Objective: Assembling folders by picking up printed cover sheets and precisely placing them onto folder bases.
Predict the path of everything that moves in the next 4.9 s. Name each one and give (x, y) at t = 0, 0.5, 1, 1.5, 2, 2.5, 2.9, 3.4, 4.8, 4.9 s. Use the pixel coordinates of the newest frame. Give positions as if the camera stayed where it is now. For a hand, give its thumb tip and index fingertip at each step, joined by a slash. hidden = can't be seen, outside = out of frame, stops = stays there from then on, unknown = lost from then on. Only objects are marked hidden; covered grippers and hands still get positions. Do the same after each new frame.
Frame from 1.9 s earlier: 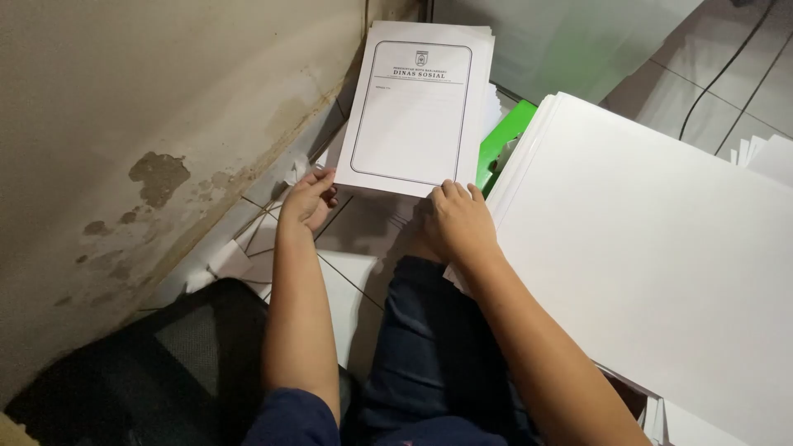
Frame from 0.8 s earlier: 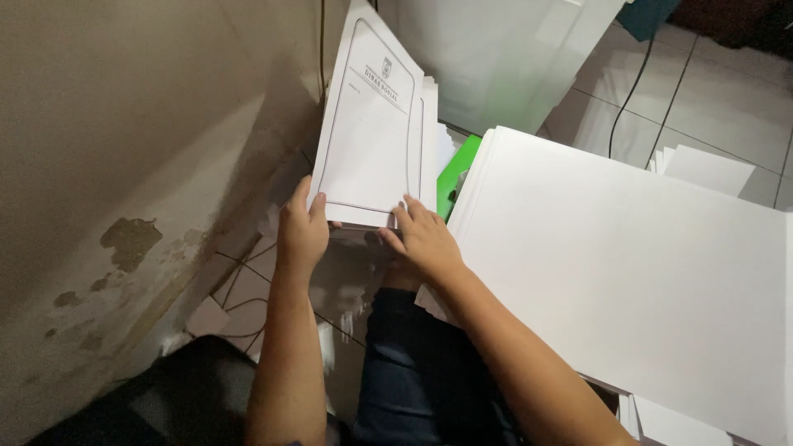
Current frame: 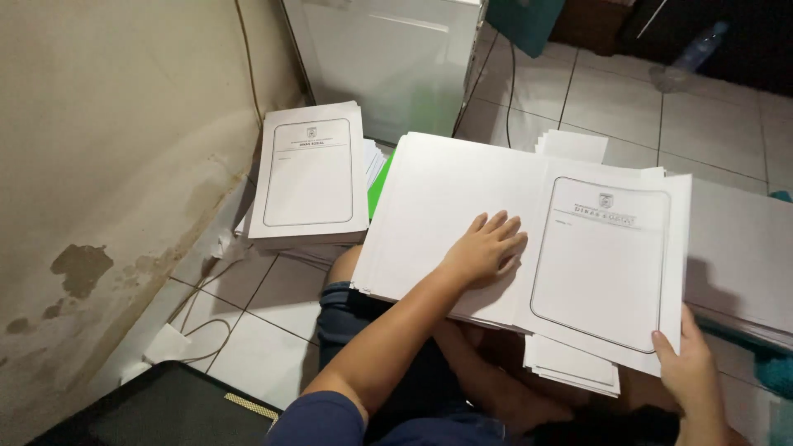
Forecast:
white Dinas Sosial folder: (601, 264) (580, 250) (585, 251) (584, 246) (585, 247) (585, 239) (586, 219) (519, 231) (521, 242) (521, 243)
left hand: (517, 259)/(521, 240) (507, 251)/(513, 225) (520, 267)/(519, 231) (520, 265)/(518, 228) (523, 277)/(519, 233) (519, 267)/(519, 229) (511, 256)/(524, 227) (395, 172)/(394, 163) (535, 227)/(536, 204) (535, 225)/(536, 201)
right hand: (659, 336)/(671, 300) (643, 310)/(657, 286) (646, 316)/(665, 290) (646, 307)/(662, 285) (660, 308)/(669, 295) (710, 288)/(669, 279) (538, 257)/(548, 240) (505, 286)/(511, 253) (634, 292)/(650, 268) (638, 297)/(654, 270)

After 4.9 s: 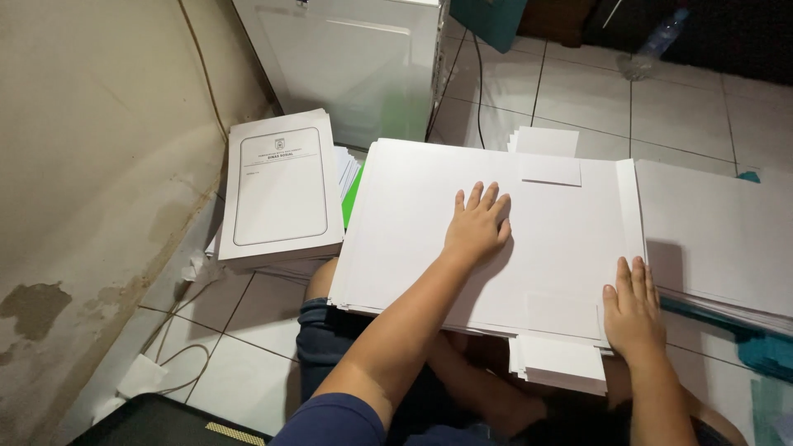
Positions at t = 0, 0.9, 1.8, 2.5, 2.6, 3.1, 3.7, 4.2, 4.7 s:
right hand: (609, 287)/(623, 259) (594, 197)/(612, 180) (597, 205)/(612, 187) (578, 292)/(577, 299) (570, 310)/(577, 305) (590, 351)/(578, 336) (553, 338)/(567, 320) (527, 221)/(560, 201) (522, 174)/(536, 156)

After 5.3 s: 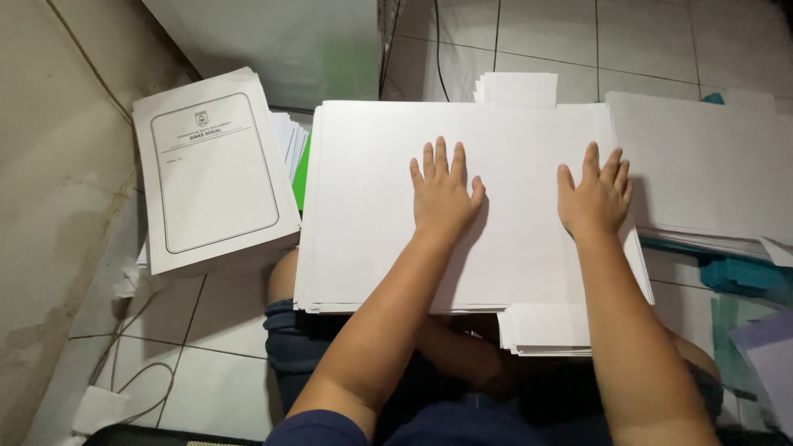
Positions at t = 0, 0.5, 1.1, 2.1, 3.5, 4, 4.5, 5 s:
white Dinas Sosial folder: (468, 207) (484, 218) (497, 211) (390, 239) stops
white Dinas Sosial folder: (214, 171) (214, 171) (214, 171) (214, 171) (563, 168) (540, 206) stops
left hand: (476, 180)/(458, 148) (471, 181)/(457, 150) (467, 127)/(457, 100) (192, 239)/(153, 250) (495, 262)/(450, 276) (475, 237)/(467, 199) (475, 242)/(470, 202) (465, 235)/(463, 209)
right hand: (563, 168)/(595, 150) (568, 264)/(610, 240) (567, 265)/(610, 240) (264, 248)/(273, 216) (642, 260)/(662, 223) (619, 265)/(624, 234) (620, 266)/(624, 245) (658, 242)/(625, 231)

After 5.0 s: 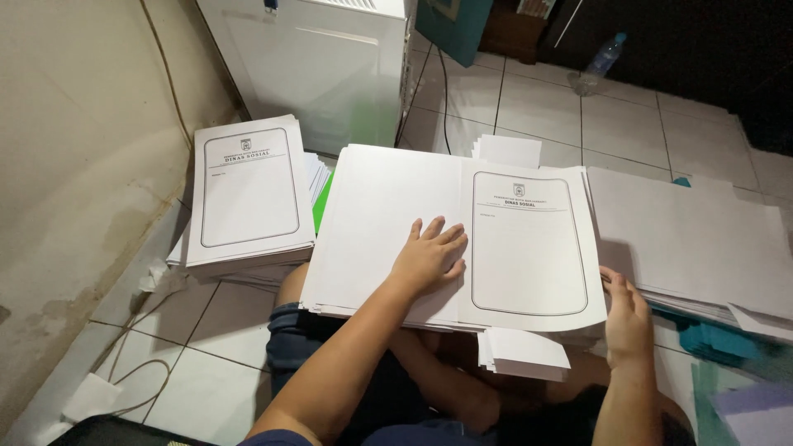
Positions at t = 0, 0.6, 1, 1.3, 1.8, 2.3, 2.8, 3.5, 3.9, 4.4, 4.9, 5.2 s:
white Dinas Sosial folder: (528, 244) (466, 243) (460, 243) (465, 242) (467, 239) (462, 239) (459, 239) (460, 230) (458, 232) (460, 236) (457, 223) (465, 234)
left hand: (461, 262)/(461, 240) (440, 241)/(448, 226) (306, 203)/(302, 200) (476, 210)/(477, 191) (471, 218)/(471, 198) (470, 219)/(470, 199) (475, 222)/(470, 199) (500, 234)/(474, 192) (499, 230)/(472, 193) (472, 216)/(461, 192) (458, 211)/(454, 188) (470, 212)/(455, 189)
right hand: (622, 276)/(597, 269) (464, 287)/(460, 258) (443, 286)/(450, 262) (443, 286)/(447, 269) (507, 281)/(531, 259) (581, 318)/(597, 283) (564, 280)/(585, 260) (554, 211)/(564, 192) (555, 221)/(572, 204) (535, 284)/(581, 261) (457, 198)/(459, 172) (512, 207)/(538, 192)

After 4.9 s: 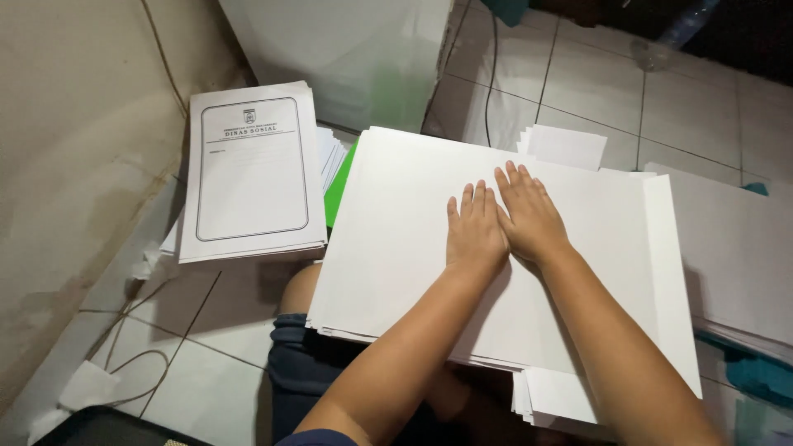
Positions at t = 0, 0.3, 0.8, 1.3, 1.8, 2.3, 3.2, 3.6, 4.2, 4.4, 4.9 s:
white Dinas Sosial folder: (496, 254) (502, 265) (511, 267) (499, 271) (429, 280) stops
white Dinas Sosial folder: (253, 168) (253, 168) (253, 168) (253, 168) (253, 168) (249, 167) (595, 232) (565, 265) stops
left hand: (492, 222)/(489, 192) (506, 225)/(490, 194) (520, 199)/(506, 161) (488, 295)/(489, 256) (226, 240)/(179, 239) (218, 235)/(169, 227) (485, 271)/(488, 270) (500, 300)/(496, 253) (498, 317)/(500, 251) (498, 316)/(500, 252) (493, 315)/(494, 252)
right hand: (492, 205)/(497, 172) (558, 221)/(590, 203) (600, 282)/(642, 257) (598, 277)/(639, 255) (295, 278)/(295, 232) (275, 271)/(294, 231) (664, 343)/(689, 301) (627, 348)/(650, 314) (634, 357)/(656, 321) (637, 353)/(652, 322) (623, 340)/(647, 316)

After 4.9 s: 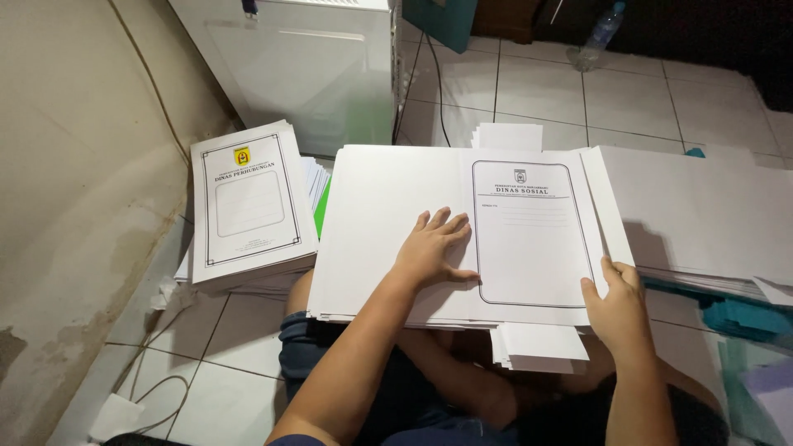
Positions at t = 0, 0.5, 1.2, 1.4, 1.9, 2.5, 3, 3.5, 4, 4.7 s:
white Dinas Sosial folder: (532, 233) (534, 221) (467, 237) (469, 237) (469, 238) (465, 241) (461, 240) (456, 241) (457, 242) (464, 242)
left hand: (476, 282)/(469, 230) (464, 251)/(467, 231) (306, 206)/(309, 201) (423, 209)/(426, 186) (482, 222)/(475, 196) (483, 223)/(474, 196) (490, 226)/(474, 195) (491, 225)/(473, 195) (491, 222)/(473, 194) (481, 227)/(469, 199)
right hand: (587, 281)/(606, 260) (581, 267)/(569, 244) (451, 273)/(456, 251) (464, 264)/(459, 248) (517, 265)/(530, 246) (571, 266)/(587, 242) (574, 237)/(586, 213) (579, 228)/(586, 204) (577, 200)/(584, 180) (567, 326)/(555, 329)

